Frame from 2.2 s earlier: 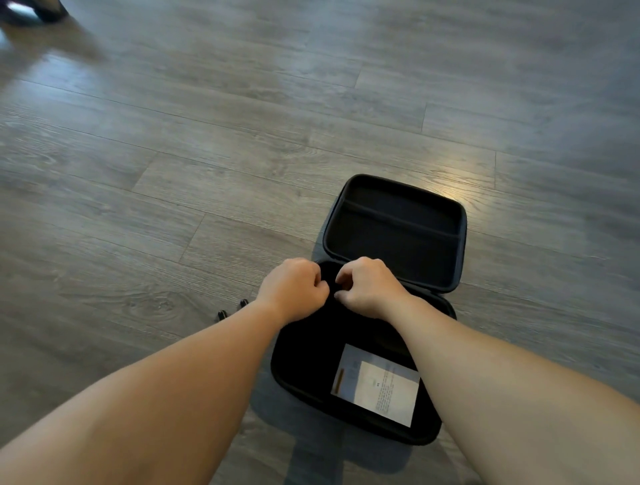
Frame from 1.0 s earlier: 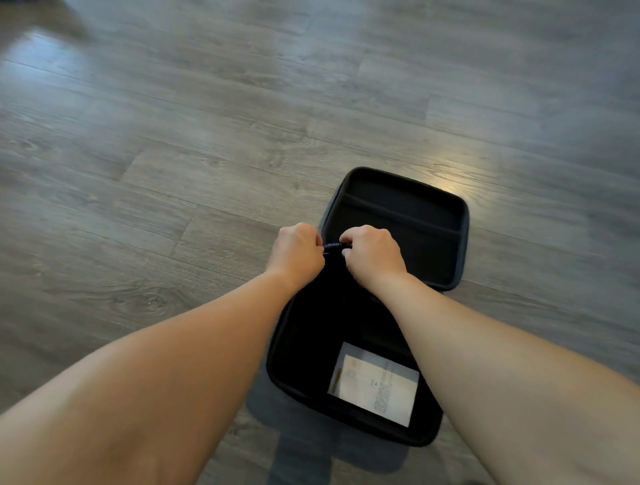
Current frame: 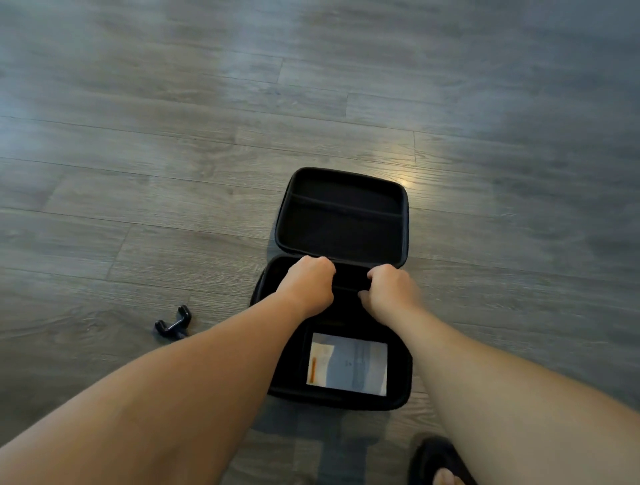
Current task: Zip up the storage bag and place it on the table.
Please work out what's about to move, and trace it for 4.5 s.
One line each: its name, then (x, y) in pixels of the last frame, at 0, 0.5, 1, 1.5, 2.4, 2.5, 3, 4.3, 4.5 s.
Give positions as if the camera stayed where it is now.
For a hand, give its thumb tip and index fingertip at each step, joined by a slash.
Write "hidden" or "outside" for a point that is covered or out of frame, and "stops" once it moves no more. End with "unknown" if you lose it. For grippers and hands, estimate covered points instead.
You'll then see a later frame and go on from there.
gray DRAX zippered case: (338, 295) (338, 295) (338, 295) (338, 295) (338, 295) (338, 295) (325, 281) (296, 238) (296, 239)
black fork-shaped massage head: (176, 327) (176, 327) (180, 327) (235, 280) (282, 307) (282, 307) (282, 307) hidden hidden
left hand: (319, 281)/(323, 288) (195, 283)/(191, 283) (161, 322)/(156, 326) (219, 270)/(216, 274) (258, 253)/(257, 259) (258, 236)/(254, 244) (275, 226)/(277, 221) (214, 243)/(227, 244) (222, 244)/(228, 253)
right hand: (361, 289)/(366, 280) (206, 286)/(207, 280) (189, 324)/(187, 321) (247, 272)/(247, 272) (339, 246)/(335, 249) (358, 233)/(355, 229) (375, 238)/(381, 237) (365, 273)/(354, 234) (371, 276)/(357, 247)

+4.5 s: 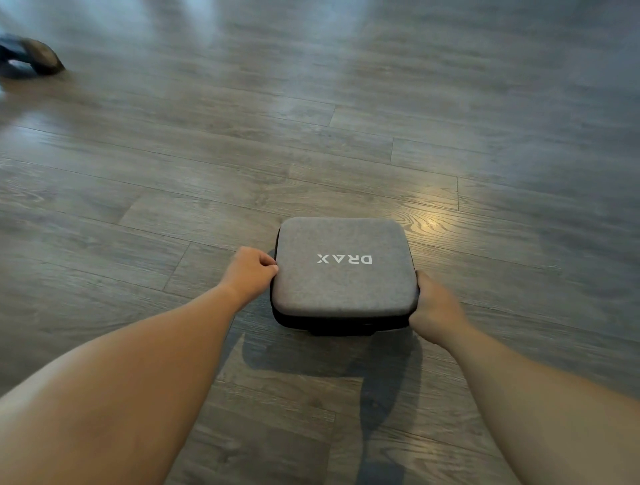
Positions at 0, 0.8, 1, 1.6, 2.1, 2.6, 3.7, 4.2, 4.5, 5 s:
gray DRAX zippered case: (344, 272) (374, 276) (378, 275) (384, 278) (389, 279) (390, 280) (357, 253) (354, 255) (336, 257) (300, 255)
left hand: (271, 270)/(276, 278) (283, 254)/(290, 248) (291, 264)/(310, 246) (304, 262)/(318, 258) (301, 274)/(319, 272) (306, 267)/(327, 261) (282, 286)/(280, 295) (279, 289)/(280, 298) (266, 293)/(265, 303) (223, 274)/(230, 281)
right hand: (412, 316)/(399, 285) (308, 315)/(313, 259) (315, 319)/(317, 264) (327, 329)/(328, 269) (333, 327)/(335, 269) (334, 324)/(337, 267) (314, 293)/(313, 248) (336, 282)/(375, 255) (314, 281)/(356, 258) (252, 308)/(276, 291)

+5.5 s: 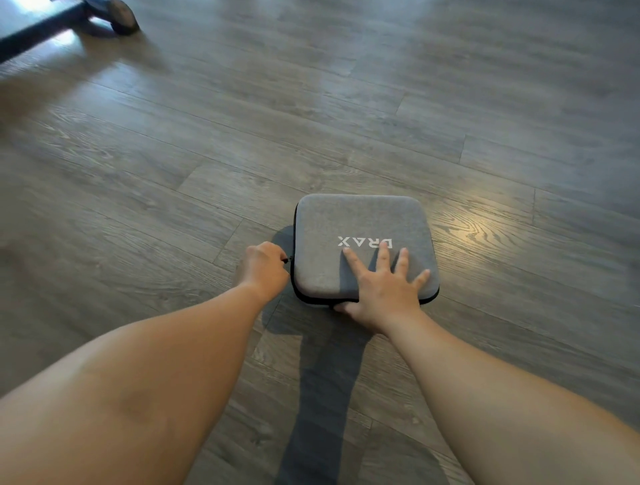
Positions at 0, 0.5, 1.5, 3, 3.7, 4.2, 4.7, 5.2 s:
gray DRAX zippered case: (364, 249) (374, 238) (364, 245) (372, 247) (353, 246) (363, 242) (362, 242) (363, 231)
left hand: (276, 268)/(285, 270) (307, 278)/(313, 272) (293, 274)/(301, 274) (301, 290)/(304, 293) (276, 278)/(283, 274) (291, 296)/(294, 301) (315, 249)/(301, 256) (316, 238)/(303, 238)
right hand: (336, 299)/(354, 241) (348, 288)/(377, 239) (325, 311)/(336, 291) (326, 305)/(375, 272) (339, 308)/(323, 264) (319, 289)/(325, 248) (393, 259)/(414, 235) (397, 250)/(427, 221)

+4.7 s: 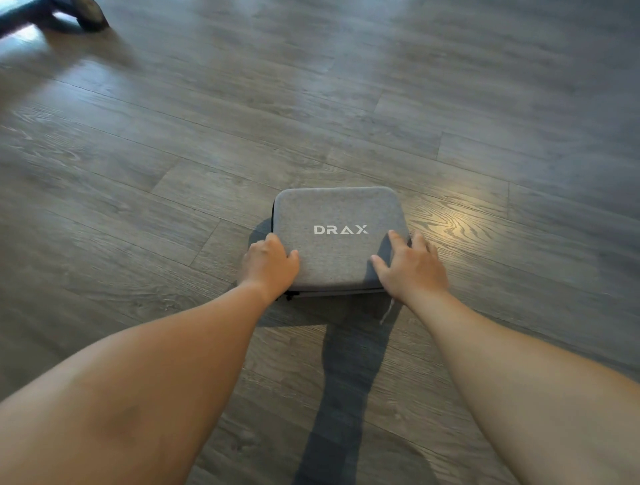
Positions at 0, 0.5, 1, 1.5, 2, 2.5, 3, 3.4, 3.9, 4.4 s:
gray DRAX zippered case: (341, 240) (341, 229) (517, 51) hidden hidden hidden hidden hidden hidden hidden
left hand: (293, 248)/(280, 256) (295, 237)/(281, 238) outside unknown
right hand: (372, 256)/(393, 231) (376, 247)/(405, 217) outside unknown

